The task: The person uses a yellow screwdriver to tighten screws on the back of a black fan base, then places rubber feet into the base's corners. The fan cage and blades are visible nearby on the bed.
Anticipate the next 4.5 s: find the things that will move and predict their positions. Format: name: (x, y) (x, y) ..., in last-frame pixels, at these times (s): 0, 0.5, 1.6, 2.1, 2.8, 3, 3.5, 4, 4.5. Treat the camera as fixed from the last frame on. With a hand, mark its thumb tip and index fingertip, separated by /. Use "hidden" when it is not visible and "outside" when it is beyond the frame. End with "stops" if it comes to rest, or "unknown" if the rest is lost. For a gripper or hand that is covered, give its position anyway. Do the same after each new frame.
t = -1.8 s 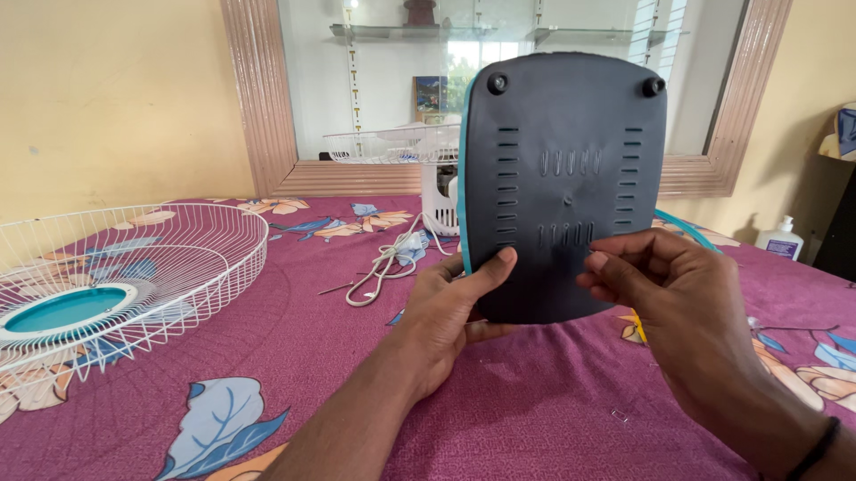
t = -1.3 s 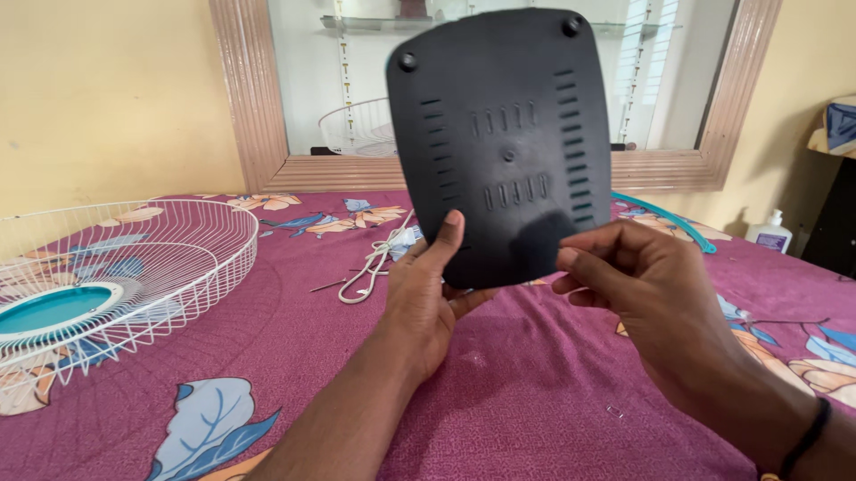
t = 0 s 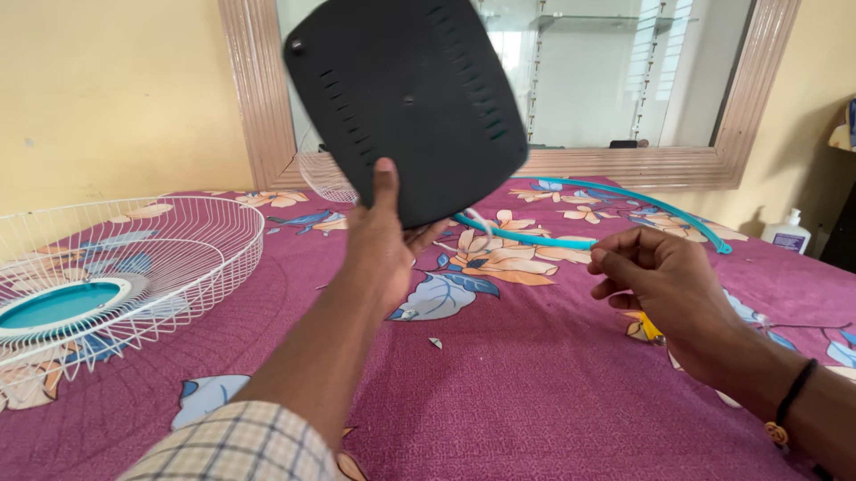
table fan with black base: (407, 104) (465, 143) (465, 141) (475, 137) (481, 133) (477, 129) (483, 131) (490, 133) (494, 136)
small silver screw: (590, 249) (590, 258) hidden (516, 236) (505, 240) (490, 248) (491, 251) (498, 254) (498, 254)
left hand: (381, 165)/(399, 179) (450, 201)/(454, 210) (451, 199)/(464, 214) (460, 198)/(472, 214) (448, 184)/(482, 209) (446, 182)/(481, 209) (452, 185)/(485, 211) (461, 190)/(489, 212) (464, 191)/(492, 210)
right hand: (601, 256)/(596, 260) (599, 264)/(595, 270) (554, 195)/(548, 199) (523, 244)/(521, 239) (514, 246)/(509, 245) (501, 254)/(495, 250) (500, 257)/(496, 253) (504, 257)/(501, 251) (505, 260)/(511, 253)

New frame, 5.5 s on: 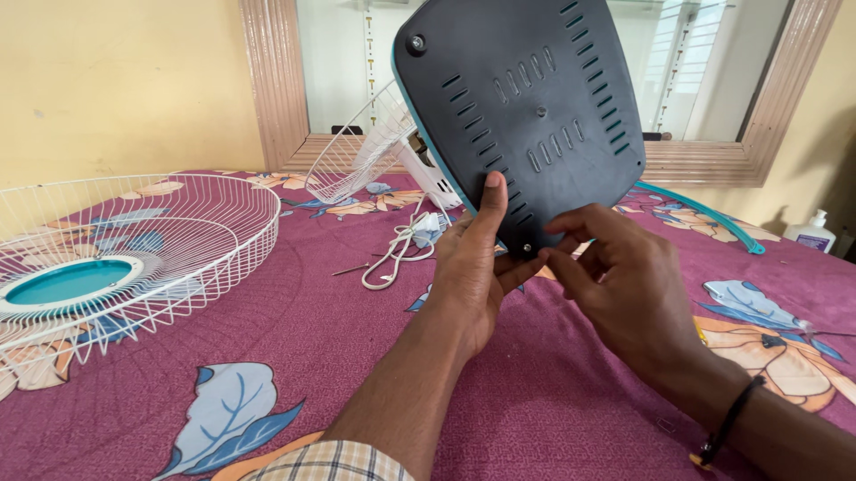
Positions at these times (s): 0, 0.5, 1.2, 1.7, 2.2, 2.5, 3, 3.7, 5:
table fan with black base: (526, 118) (524, 119) (522, 121) (522, 120) (524, 118) (523, 119) (517, 118) (511, 135) (508, 125)
small silver screw: (527, 247) (525, 251) (524, 250) (520, 251) (524, 250) (527, 250) (517, 251) (517, 264) (515, 260)
yellow screwdriver: (697, 330) (697, 330) (697, 330) (697, 330) (697, 330) (697, 330) (697, 330) (697, 330) (751, 242)
right hand: (547, 255)/(551, 235) (534, 257)/(536, 250) (533, 257)/(540, 241) (534, 258)/(526, 243) (524, 253)/(533, 248) (537, 252)/(543, 249) (578, 239)/(580, 235) (691, 247)/(687, 258) (713, 261)/(713, 247)

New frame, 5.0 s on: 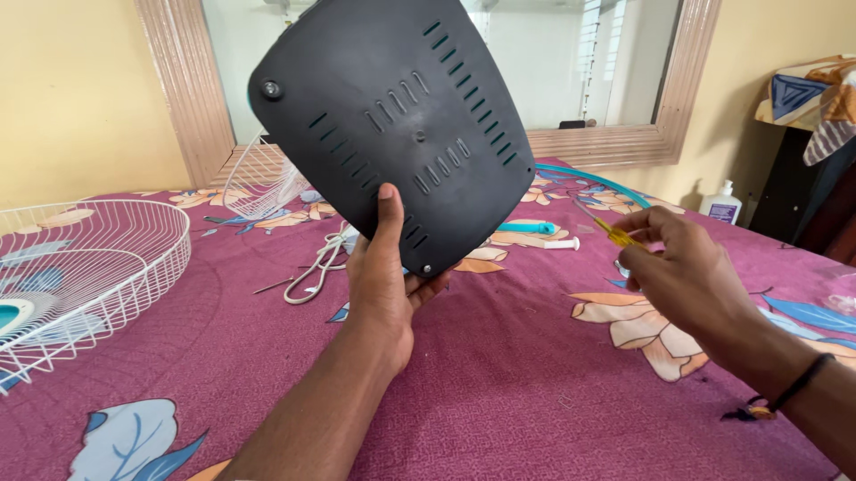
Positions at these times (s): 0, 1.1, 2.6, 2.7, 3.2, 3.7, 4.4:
table fan with black base: (404, 136) (411, 130) (400, 108) (403, 106) stops
small silver screw: (427, 269) (430, 259) (420, 235) (422, 236) stops
yellow screwdriver: (619, 237) (485, 192) (500, 245) (497, 242) (487, 247) (481, 265) (477, 275)
left hand: (386, 189)/(418, 218) (373, 187)/(417, 204) (394, 188)/(411, 189) (396, 188)/(413, 190) (398, 189)/(416, 192) stops
right hand: (617, 249)/(618, 236) (507, 199)/(499, 180) (520, 243)/(525, 197) (519, 242)/(531, 207) (509, 251)/(518, 225) (503, 264)/(507, 243) (495, 275)/(503, 256)

